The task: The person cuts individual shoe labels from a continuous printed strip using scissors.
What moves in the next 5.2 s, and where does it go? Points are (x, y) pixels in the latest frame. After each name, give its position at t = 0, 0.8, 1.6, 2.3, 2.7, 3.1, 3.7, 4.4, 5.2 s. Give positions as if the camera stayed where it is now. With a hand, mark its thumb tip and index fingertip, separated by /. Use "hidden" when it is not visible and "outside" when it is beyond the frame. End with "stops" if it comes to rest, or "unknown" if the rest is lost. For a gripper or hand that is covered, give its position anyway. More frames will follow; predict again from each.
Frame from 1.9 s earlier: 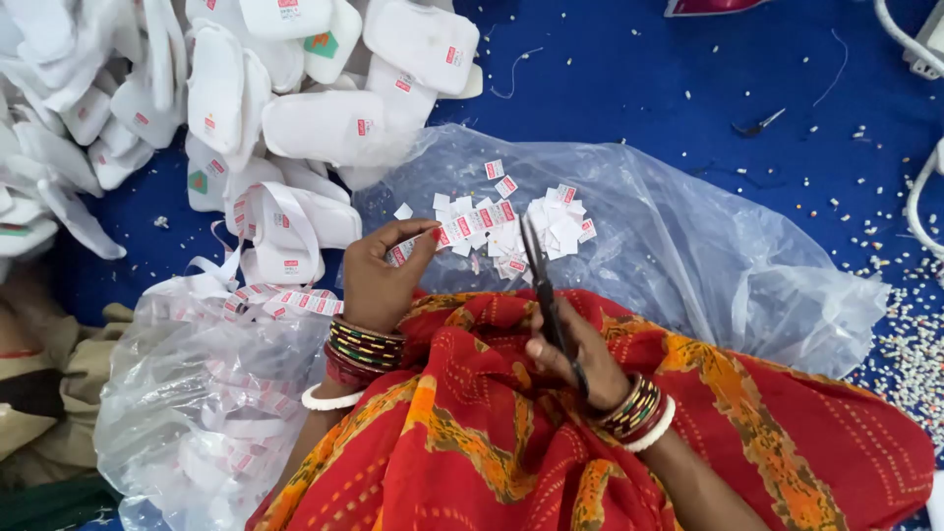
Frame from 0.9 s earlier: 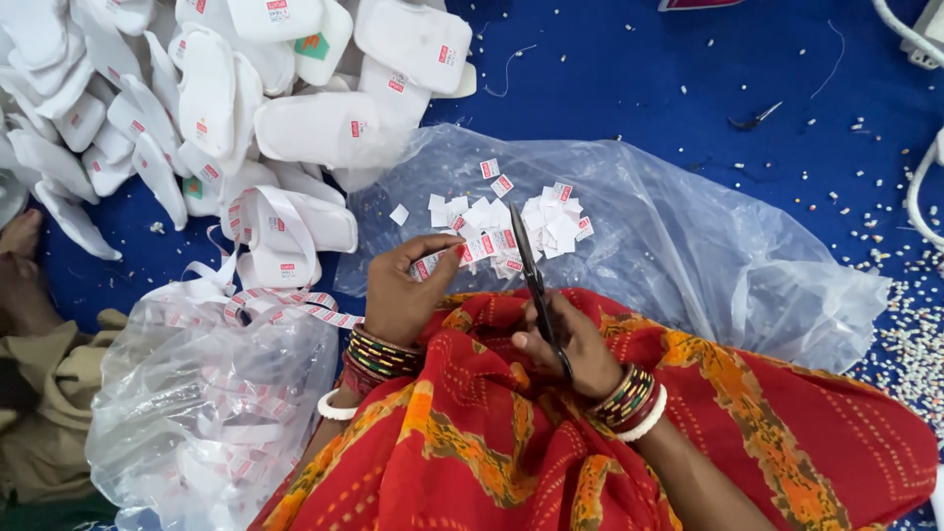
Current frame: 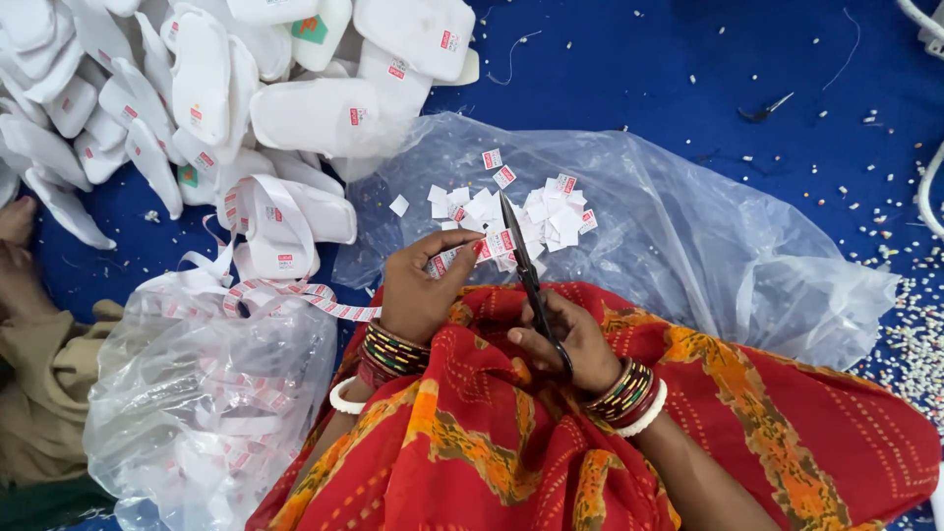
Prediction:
large black scissors: (528, 277) (521, 307) (536, 280) (536, 276) (530, 300) (527, 282) (519, 293) (538, 284) (516, 317)
white printed label strip: (470, 254) (420, 233) (450, 255) (453, 252) (443, 240) (464, 253) (462, 248) (478, 265) (423, 242)
left hand: (470, 250)/(478, 238) (412, 238)/(416, 223) (444, 257)/(450, 245) (448, 255)/(454, 243) (441, 244)/(443, 230) (463, 256)/(468, 244) (461, 251)/(465, 239) (486, 270)/(490, 258) (414, 246)/(420, 233)
right hand: (514, 335)/(526, 324) (522, 365)/(517, 348) (531, 334)/(527, 321) (523, 333)/(532, 322) (522, 351)/(523, 338) (514, 332)/(519, 319) (510, 349)/(515, 330) (518, 332)/(529, 313) (515, 379)/(513, 357)

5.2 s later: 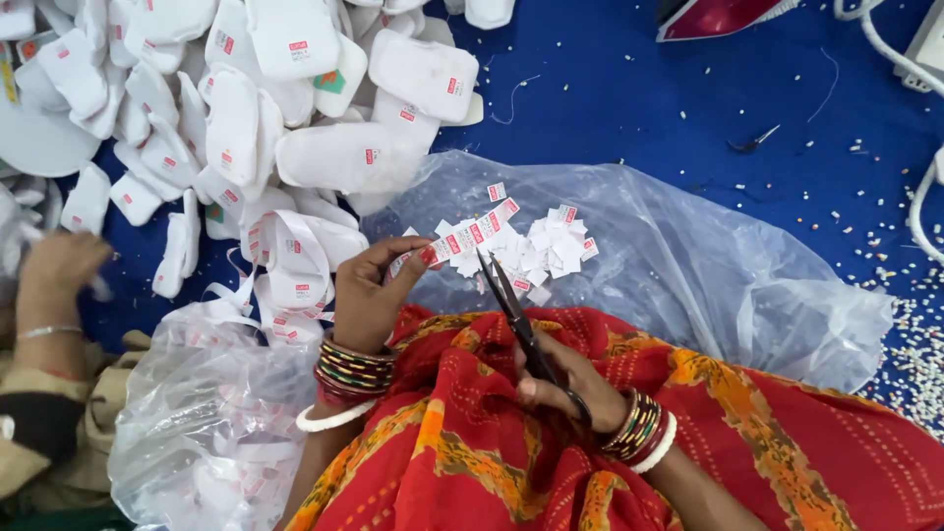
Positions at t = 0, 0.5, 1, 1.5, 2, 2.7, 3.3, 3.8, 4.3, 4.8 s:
large black scissors: (521, 326) (545, 291) (549, 284) (537, 308) (533, 295) (524, 298) (532, 293) (625, 263) (542, 306) (548, 293)
white printed label strip: (431, 254) (453, 261) (461, 257) (444, 250) (467, 267) (474, 270) (482, 274) (449, 263) (443, 264) (451, 270)
left hand: (423, 258)/(428, 245) (448, 265)/(457, 252) (456, 261)/(464, 249) (440, 254)/(446, 240) (464, 269)/(471, 258) (476, 270)/(482, 257) (483, 277)/(490, 266) (442, 265)/(450, 256) (439, 265)/(445, 252) (446, 272)/(453, 262)
right hand: (520, 386)/(519, 365) (537, 340)/(533, 327) (535, 335)/(539, 323) (526, 357)/(532, 345) (520, 348)/(529, 338) (513, 351)/(520, 339) (518, 346)/(531, 333) (588, 307)/(595, 288) (544, 358)/(532, 346) (544, 343)/(538, 335)

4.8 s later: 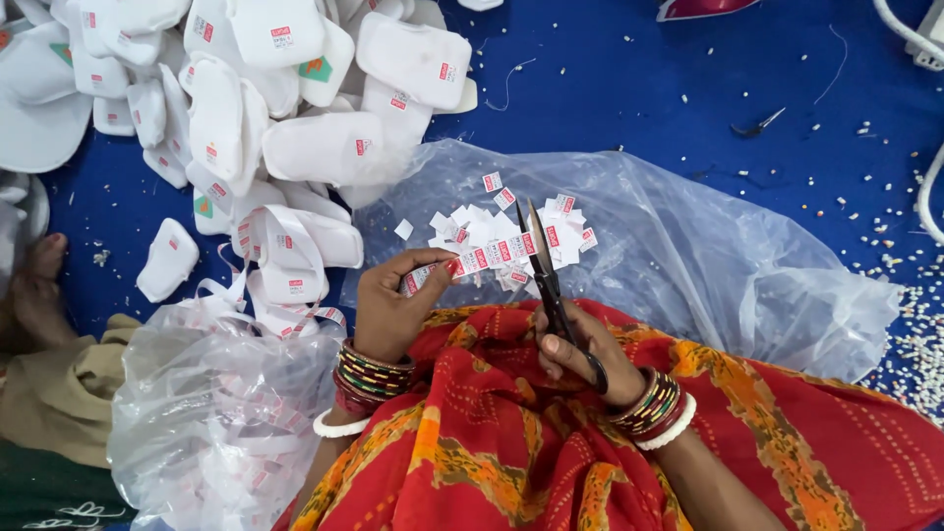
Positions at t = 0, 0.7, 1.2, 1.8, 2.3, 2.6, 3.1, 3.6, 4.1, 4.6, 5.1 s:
large black scissors: (549, 289) (538, 308) (528, 310) (531, 307) (535, 292) (534, 290) (533, 287) (527, 298) (526, 297) (528, 291) (524, 304)
white printed label strip: (450, 267) (439, 252) (440, 246) (446, 256) (466, 267) (466, 268) (465, 263) (472, 261) (474, 264) (477, 262) (479, 255)
left hand: (444, 269)/(452, 259) (434, 256)/(440, 245) (434, 251)/(439, 239) (440, 256)/(446, 246) (462, 270)/(469, 260) (463, 270)/(469, 260) (461, 266)/(468, 257) (471, 261)/(477, 252) (480, 265)/(484, 257) (481, 263)/(485, 256) (486, 256)/(489, 247)
right hand: (545, 340)/(539, 332) (541, 362)/(534, 356) (536, 361)/(530, 358) (535, 360)/(522, 350) (532, 344)/(527, 336) (533, 342)/(526, 334) (521, 344)/(528, 337) (519, 350)/(520, 339) (517, 350)/(521, 339) (520, 348)/(526, 337) (516, 355)/(521, 342)

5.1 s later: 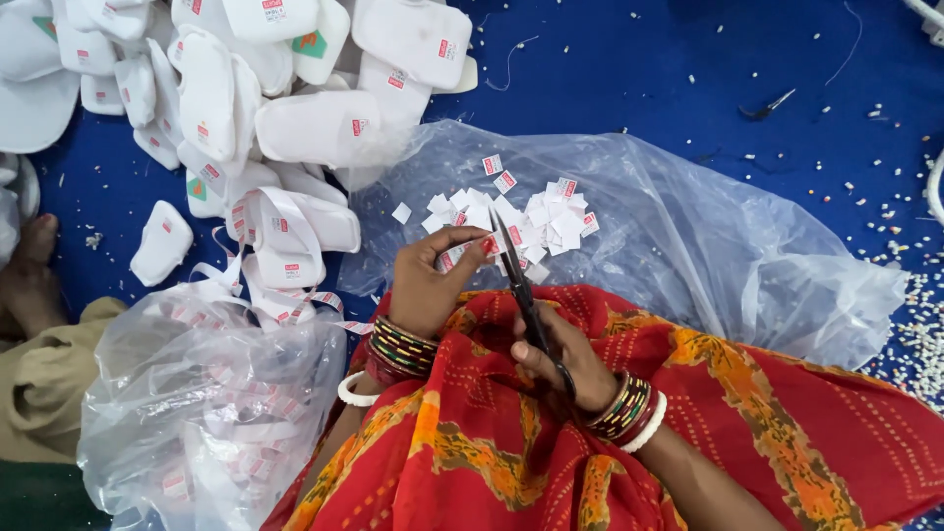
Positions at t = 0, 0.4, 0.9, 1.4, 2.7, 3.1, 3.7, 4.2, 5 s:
large black scissors: (522, 295) (523, 283) (594, 242) (525, 301) (533, 287) (535, 277) (524, 283) (522, 283) (523, 302)
white printed label strip: (476, 246) (482, 251) (516, 295) (428, 226) (458, 240) (472, 249) (477, 252) (476, 251) (429, 224)
left hand: (484, 247)/(487, 237) (498, 249)/(498, 241) (521, 296)/(523, 286) (423, 229)/(425, 218) (456, 243)/(460, 233) (473, 250)/(476, 242) (486, 253)/(490, 243) (485, 252)/(487, 243) (426, 226)/(428, 213)
right hand: (513, 347)/(518, 334) (512, 341)/(522, 329) (553, 301)/(563, 281) (528, 359)/(526, 343) (524, 342)/(527, 326) (519, 335)/(530, 320) (511, 341)/(518, 328) (509, 345)/(522, 332) (526, 359)/(518, 342)

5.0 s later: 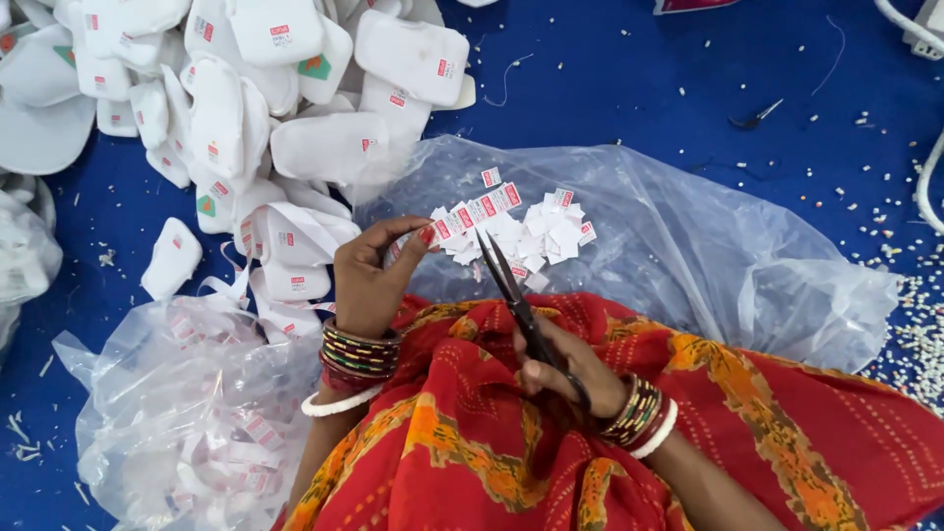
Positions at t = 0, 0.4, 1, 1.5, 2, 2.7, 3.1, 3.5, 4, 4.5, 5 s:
large black scissors: (521, 310) (538, 278) (542, 284) (530, 280) (530, 281) (595, 270) (532, 292) (542, 273) (543, 271) (551, 281) (538, 271)
white printed label strip: (428, 235) (453, 253) (451, 252) (470, 255) (472, 254) (438, 240) (434, 244) (447, 254) (448, 253) (440, 244) (462, 243)
left hand: (425, 237)/(428, 224) (451, 256)/(454, 246) (449, 254)/(453, 243) (471, 255)/(474, 245) (472, 256)/(475, 246) (432, 244)/(436, 233) (429, 246)/(435, 233) (447, 254)/(450, 243) (444, 255)/(449, 242) (437, 247)/(441, 234) (462, 245)/(464, 231)
right hand: (525, 366)/(517, 349) (531, 331)/(528, 317) (532, 337)/(534, 322) (520, 332)/(522, 318) (517, 338)/(526, 326) (567, 319)/(572, 292) (528, 345)/(524, 331) (534, 329)/(534, 317) (534, 326)/(536, 314) (539, 333)/(540, 319) (527, 322)/(529, 310)

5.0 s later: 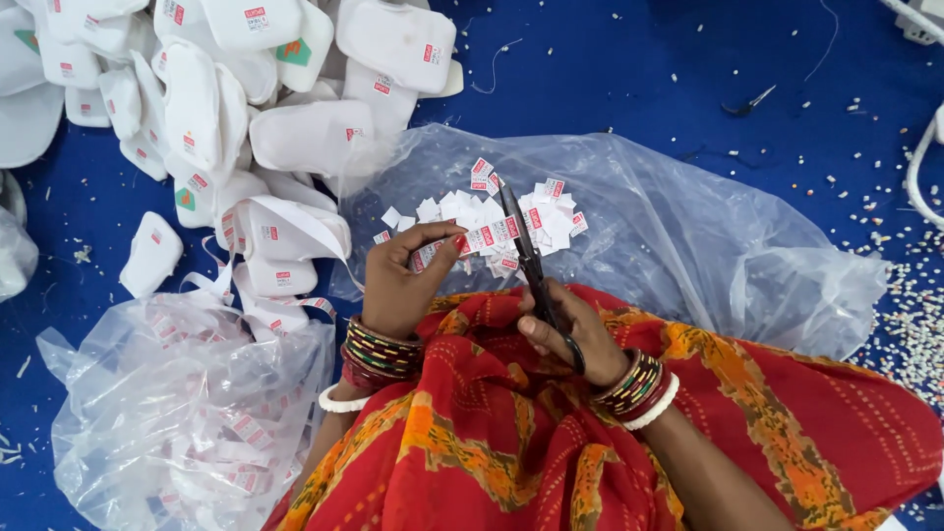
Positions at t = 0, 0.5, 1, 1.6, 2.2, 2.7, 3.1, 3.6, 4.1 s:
large black scissors: (533, 270) (535, 274) (526, 278) (595, 238) (528, 284) (543, 267) (543, 265) (527, 293) (533, 272)
white printed label strip: (456, 243) (453, 240) (473, 247) (498, 288) (430, 231) (450, 245) (451, 246) (450, 243) (467, 247)
left hand: (456, 245)/(458, 231) (450, 242)/(455, 228) (477, 246)/(480, 235) (502, 286)/(507, 273) (425, 233)/(427, 219) (449, 248)/(451, 234) (446, 249)/(449, 236) (448, 244)/(449, 233) (465, 250)/(468, 236)
right hand: (522, 322)/(524, 310) (525, 329)/(530, 313) (514, 332)/(522, 319) (555, 292)/(567, 268) (522, 338)/(520, 317) (534, 321)/(532, 305) (529, 322)/(536, 311) (517, 347)/(522, 330) (522, 326)/(526, 312)

